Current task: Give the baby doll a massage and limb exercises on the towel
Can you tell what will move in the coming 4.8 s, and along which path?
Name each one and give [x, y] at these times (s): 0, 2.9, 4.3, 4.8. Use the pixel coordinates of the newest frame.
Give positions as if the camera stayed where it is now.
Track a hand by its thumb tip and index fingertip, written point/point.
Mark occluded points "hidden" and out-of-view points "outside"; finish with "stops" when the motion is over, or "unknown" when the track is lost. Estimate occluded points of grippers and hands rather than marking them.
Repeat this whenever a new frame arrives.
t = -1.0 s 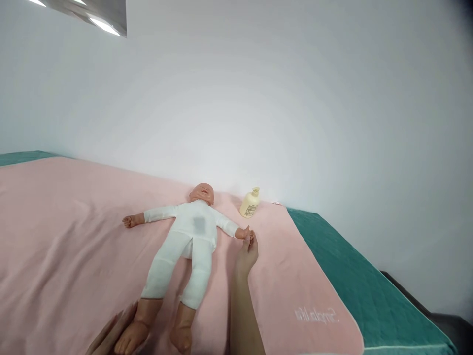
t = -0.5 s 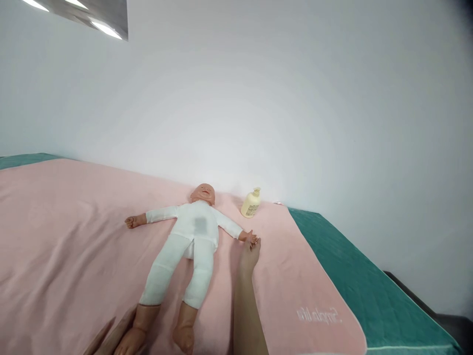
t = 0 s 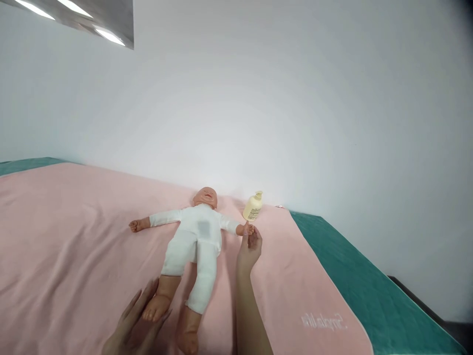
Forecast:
left hand: [161, 317]/[168, 303] [154, 308]/[153, 284] unknown
right hand: [248, 230]/[252, 227] [229, 236]/[232, 228] [249, 237]/[254, 234] [253, 238]/[251, 239]

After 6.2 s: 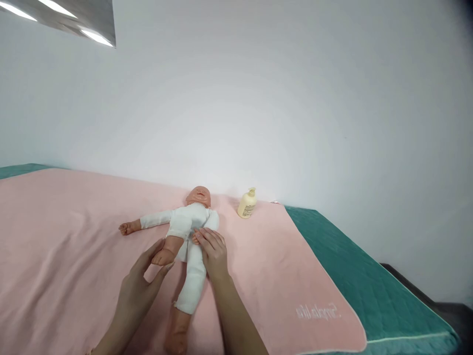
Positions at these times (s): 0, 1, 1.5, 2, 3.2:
right hand: [203, 242]/[194, 233] [245, 234]/[242, 227] [242, 235]/[236, 229] [242, 234]/[249, 226] [204, 239]/[198, 229]

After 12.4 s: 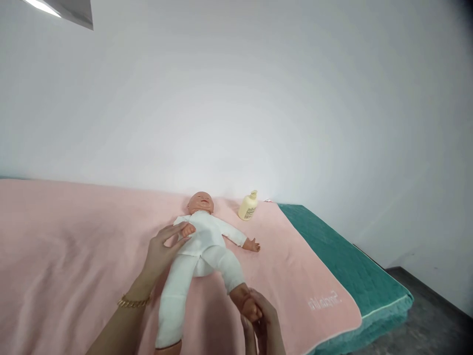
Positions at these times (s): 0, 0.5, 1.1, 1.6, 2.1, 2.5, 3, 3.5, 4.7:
left hand: [188, 236]/[186, 225] [196, 246]/[198, 236] [153, 220]/[153, 216] [125, 231]/[132, 230] [125, 230]/[132, 229] [140, 219]/[143, 215] [192, 242]/[192, 230] [194, 246]/[195, 233] [132, 231]/[133, 229]
right hand: [248, 309]/[252, 292] [229, 262]/[232, 248] [237, 268]/[245, 251] [188, 193]/[199, 184] [193, 191]/[201, 182] [198, 205]/[205, 198] [238, 272]/[245, 257] [238, 275]/[246, 261] [213, 248]/[216, 233]

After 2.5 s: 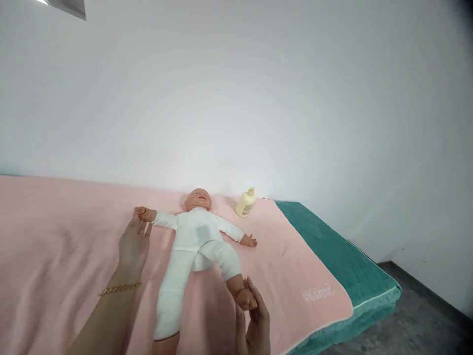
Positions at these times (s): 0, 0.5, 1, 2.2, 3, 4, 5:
left hand: [137, 215]/[140, 212] [189, 238]/[190, 226] [192, 242]/[193, 229] [129, 227]/[131, 226] [150, 217]/[141, 218] [187, 237]/[189, 234] [133, 228]/[133, 226]
right hand: [196, 202]/[203, 195] [235, 266]/[242, 252] [235, 269]/[243, 256] [211, 243]/[214, 229] [189, 193]/[194, 184] [218, 275]/[226, 254] [188, 191]/[191, 185]

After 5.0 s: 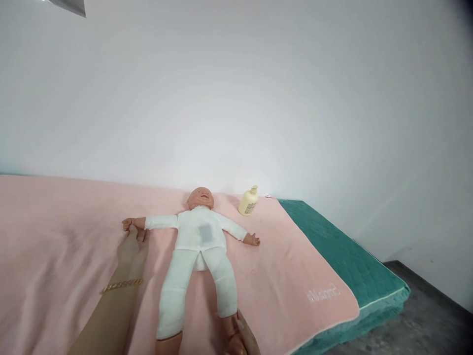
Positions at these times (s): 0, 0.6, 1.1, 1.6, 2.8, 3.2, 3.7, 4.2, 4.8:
left hand: [136, 227]/[136, 224] [138, 225]/[136, 223] [163, 218]/[158, 214] [187, 231]/[188, 221] [157, 216]/[156, 211] [135, 225]/[141, 224] [133, 226]/[135, 226] [153, 217]/[146, 213] [187, 233]/[189, 227]
right hand: [191, 189]/[193, 184] [188, 188]/[192, 182] [213, 230]/[217, 217] [232, 281]/[240, 262] [207, 218]/[209, 211] [191, 189]/[193, 181] [192, 189]/[195, 186] [192, 192]/[194, 185] [234, 273]/[239, 255]

